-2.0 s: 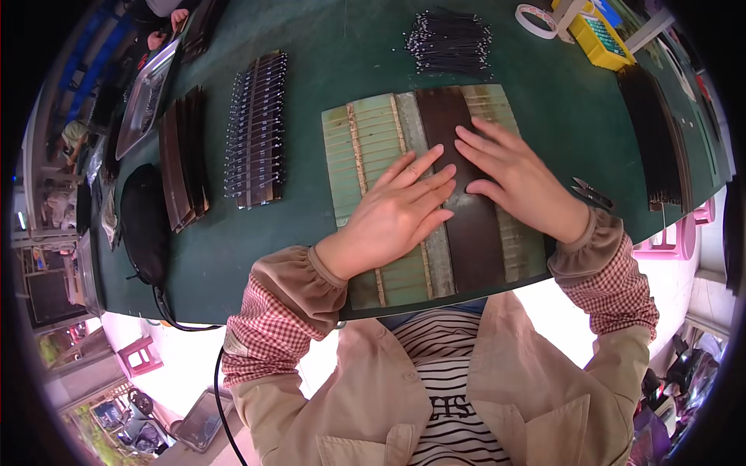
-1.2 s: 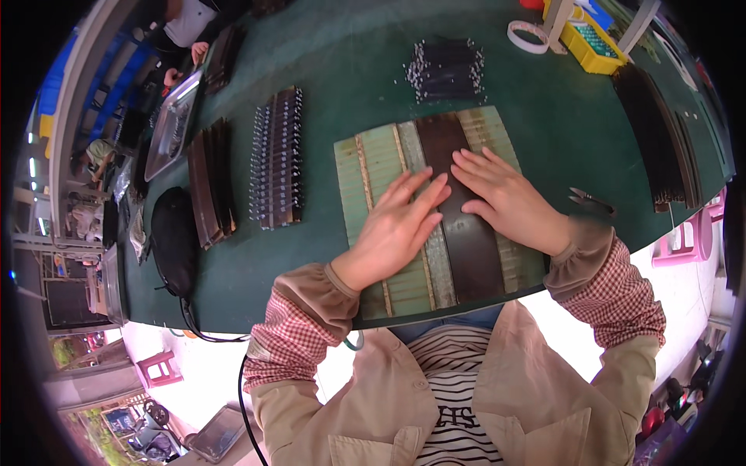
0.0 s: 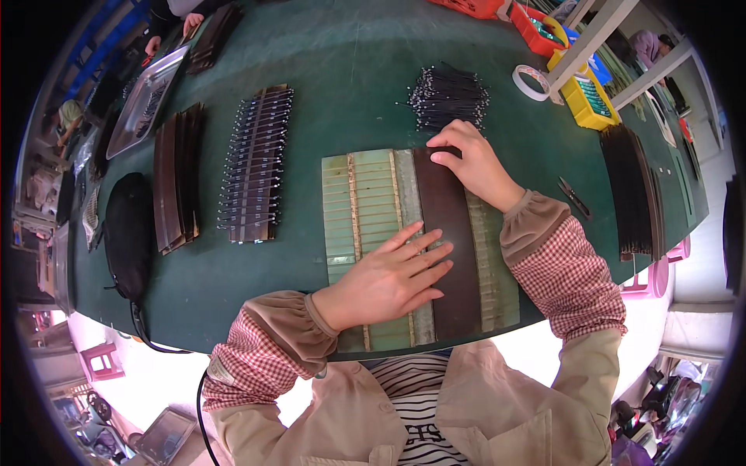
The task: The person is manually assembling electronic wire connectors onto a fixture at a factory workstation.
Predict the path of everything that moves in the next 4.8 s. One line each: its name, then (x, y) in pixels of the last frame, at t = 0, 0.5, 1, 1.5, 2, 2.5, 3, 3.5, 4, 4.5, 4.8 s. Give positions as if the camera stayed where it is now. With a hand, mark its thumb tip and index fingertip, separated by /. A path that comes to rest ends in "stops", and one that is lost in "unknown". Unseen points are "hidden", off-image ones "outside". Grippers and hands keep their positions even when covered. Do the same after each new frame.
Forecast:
bundle of black wires: hidden hidden hidden hidden hidden hidden (452, 104) (457, 104) (470, 99) (533, 151) (479, 206)
left hand: (435, 295)/(449, 267) (432, 295)/(447, 267) (431, 294)/(449, 266) (439, 321)/(453, 275) unknown
right hand: (437, 158)/(436, 145) (436, 158)/(437, 149) (437, 156)/(438, 148) (435, 155)/(435, 145) (429, 161)/(433, 150) (435, 151)/(437, 136) (447, 120)/(448, 107) (451, 111)/(451, 103) (483, 104)/(485, 101) (529, 152)/(518, 151) (475, 220)/(462, 219)

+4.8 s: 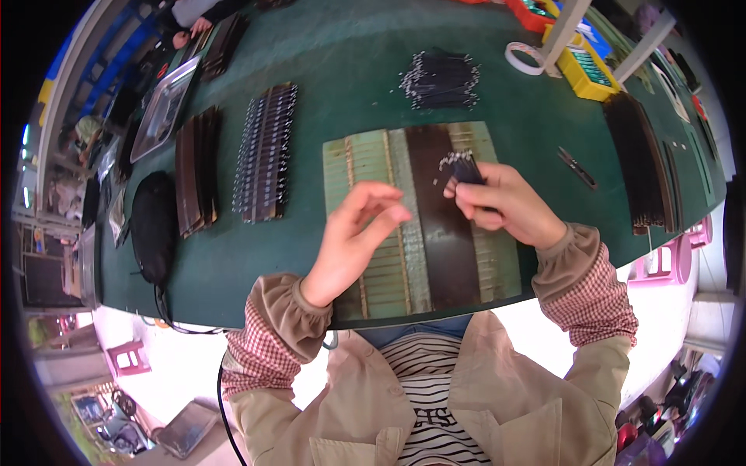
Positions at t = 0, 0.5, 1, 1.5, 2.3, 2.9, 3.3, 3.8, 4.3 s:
bundle of black wires: (466, 171) (472, 253) (474, 279) (478, 273) (468, 267) (484, 255) (467, 259) (466, 260) (475, 248)
left hand: (391, 208)/(399, 207) (392, 286)/(393, 278) (393, 314)/(399, 303) (411, 326)/(420, 296) (389, 300)/(395, 290) (411, 308)/(417, 284) (405, 294)/(412, 284) (389, 296)/(396, 281) (410, 302)/(418, 276)
right hand: (462, 185)/(452, 186) (460, 270)/(459, 254) (464, 292)/(461, 274) (472, 286)/(471, 269) (463, 282)/(457, 265) (473, 273)/(472, 258) (457, 278)/(456, 265) (461, 273)/(461, 254) (469, 261)/(469, 247)

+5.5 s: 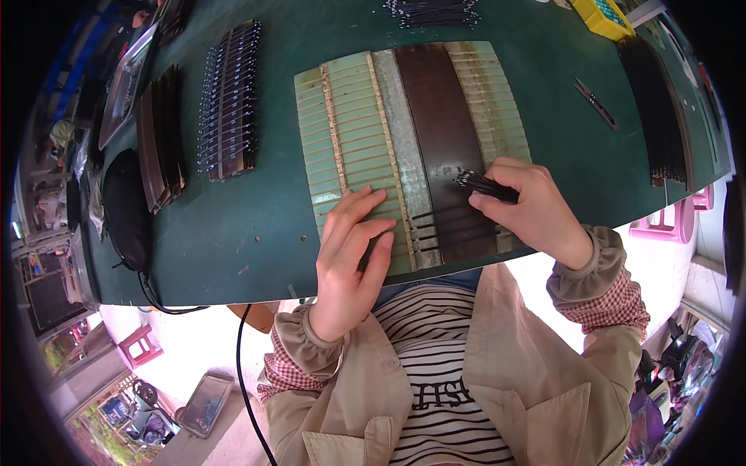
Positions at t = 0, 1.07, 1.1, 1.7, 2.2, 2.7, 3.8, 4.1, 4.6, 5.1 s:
bundle of black wires: (488, 188) (488, 198) (490, 191) (470, 178) (469, 182) (497, 169) (462, 172) (483, 166) (467, 162) (469, 157)
right hand: (478, 199)/(490, 190) (482, 202)/(490, 192) (486, 197)/(492, 186) (460, 201)/(460, 187) (460, 198)/(461, 177) (485, 183)/(488, 166) (457, 185)/(457, 168) (476, 174)/(479, 162) (457, 186)/(455, 174) (461, 173)/(461, 159)

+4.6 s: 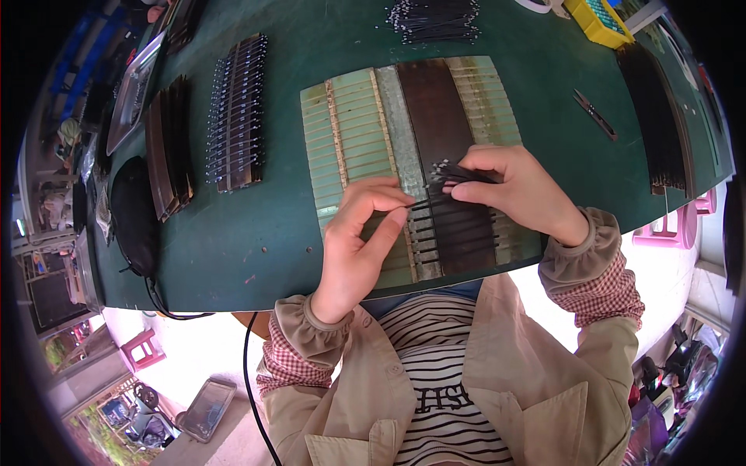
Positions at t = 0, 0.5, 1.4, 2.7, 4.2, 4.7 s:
bundle of black wires: (467, 176) (469, 171) (475, 160) (457, 162) (466, 146) (471, 141)
left hand: (403, 218)/(404, 204) (392, 223)/(396, 200) (386, 203)/(389, 190) (415, 193)/(411, 183) (405, 196)/(408, 169) (375, 182)/(379, 169)
right hand: (457, 199)/(455, 187) (461, 187)/(461, 173) (459, 174)/(461, 164) (444, 180)/(449, 175) (466, 161)/(463, 151) (460, 155)/(458, 146)

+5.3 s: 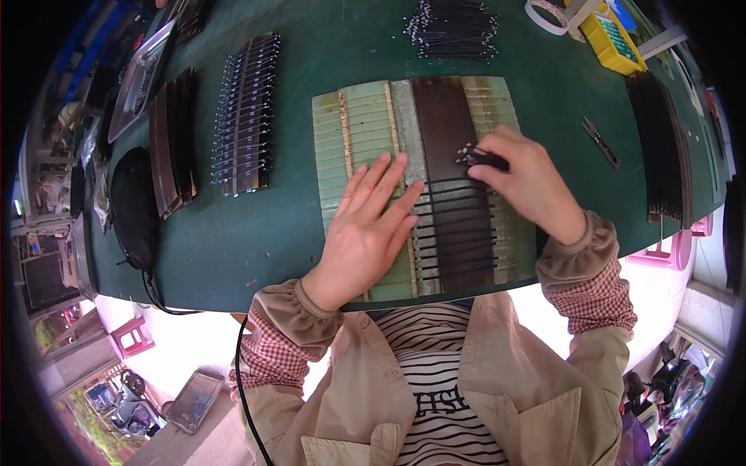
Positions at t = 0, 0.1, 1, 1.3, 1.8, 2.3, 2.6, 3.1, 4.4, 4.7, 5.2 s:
bundle of black wires: (486, 160) (504, 146) (474, 151) (479, 152) (462, 156) (468, 143) (464, 146) (473, 134) (466, 136) (453, 147) (475, 120)
short black wire 12: hidden hidden hidden hidden (454, 174) (446, 159) stops
left hand: (405, 214)/(416, 182) (404, 208)/(411, 177) (389, 190)/(400, 172) (398, 200)/(414, 170) (418, 183)/(423, 175) (385, 178)/(391, 166) (388, 184)/(404, 164) (406, 176)/(411, 155) (393, 177)/(410, 151) (429, 162)/(431, 152) (388, 152)/(393, 141)
right hand: (477, 167)/(479, 154) (487, 161)/(488, 151) (462, 165)/(458, 153) (475, 157)/(473, 142) (454, 172)/(449, 169) (456, 156)/(452, 147) (453, 158)/(455, 148) (474, 147)/(473, 141) (457, 142)/(463, 132) (457, 156)/(455, 151) (457, 135)/(454, 125)

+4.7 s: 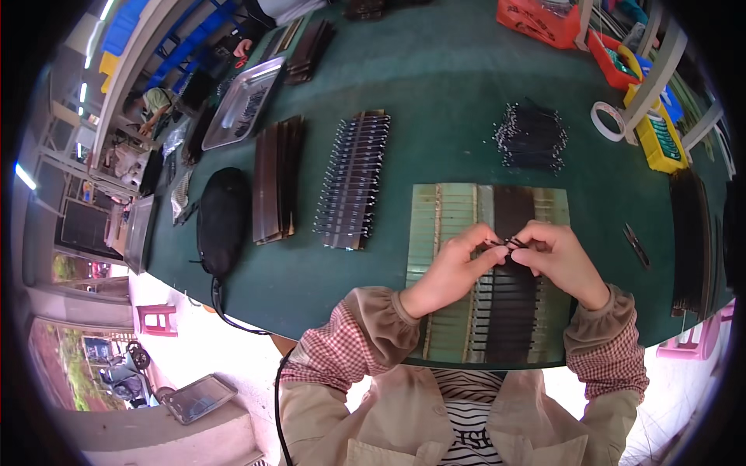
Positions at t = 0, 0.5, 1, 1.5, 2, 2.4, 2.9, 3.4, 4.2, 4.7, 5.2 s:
bundle of black wires: (515, 245) (535, 224) (521, 230) (542, 223) (529, 219) (526, 220) (530, 220) (518, 222) (524, 213) (531, 207) (515, 220)
left hand: (495, 254)/(497, 246) (464, 241)/(470, 233) (458, 244)/(466, 233) (463, 251)/(481, 233) (462, 231)/(467, 226) (456, 233)/(462, 226) (462, 247)/(481, 232) (487, 231)/(486, 226) (456, 229)/(463, 219) (464, 243)/(481, 223) (483, 232)/(485, 224)
right hand: (517, 253)/(516, 249) (520, 235)/(519, 226) (510, 237)/(512, 229) (527, 229)/(532, 224) (514, 229)/(512, 223) (513, 230)/(511, 223) (524, 224)/(523, 218) (510, 231)/(506, 229) (513, 221)/(510, 215) (525, 216)/(524, 209) (509, 227)/(505, 223)

